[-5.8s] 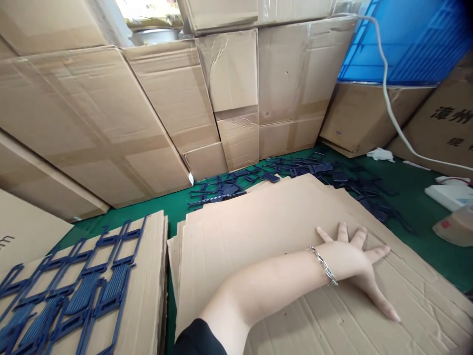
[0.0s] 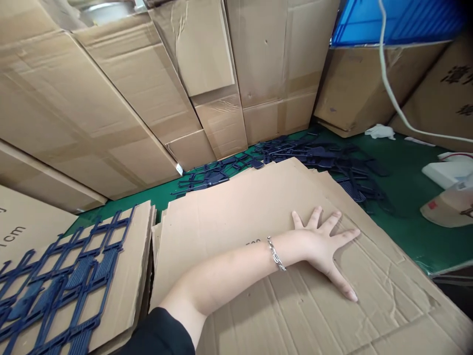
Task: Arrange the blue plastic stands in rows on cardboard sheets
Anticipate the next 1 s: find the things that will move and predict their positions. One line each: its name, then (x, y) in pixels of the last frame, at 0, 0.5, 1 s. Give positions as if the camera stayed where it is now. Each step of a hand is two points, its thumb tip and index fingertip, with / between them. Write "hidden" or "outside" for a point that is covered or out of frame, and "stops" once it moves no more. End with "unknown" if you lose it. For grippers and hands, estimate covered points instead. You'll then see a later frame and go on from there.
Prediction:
left hand: (363, 304)/(361, 230) (289, 181)/(295, 177) (244, 204)/(231, 179)

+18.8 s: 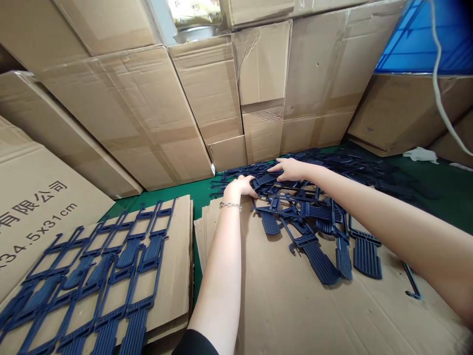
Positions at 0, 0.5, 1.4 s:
bunch of blue plastic stands: (303, 232) (307, 227) (324, 200)
bunch of blue plastic stands: (355, 235) (355, 235) (394, 225)
bunch of blue plastic stands: (272, 189) (263, 186) (262, 188)
right hand: (279, 180)/(268, 170) (306, 260)/(291, 227) (348, 207)/(329, 201)

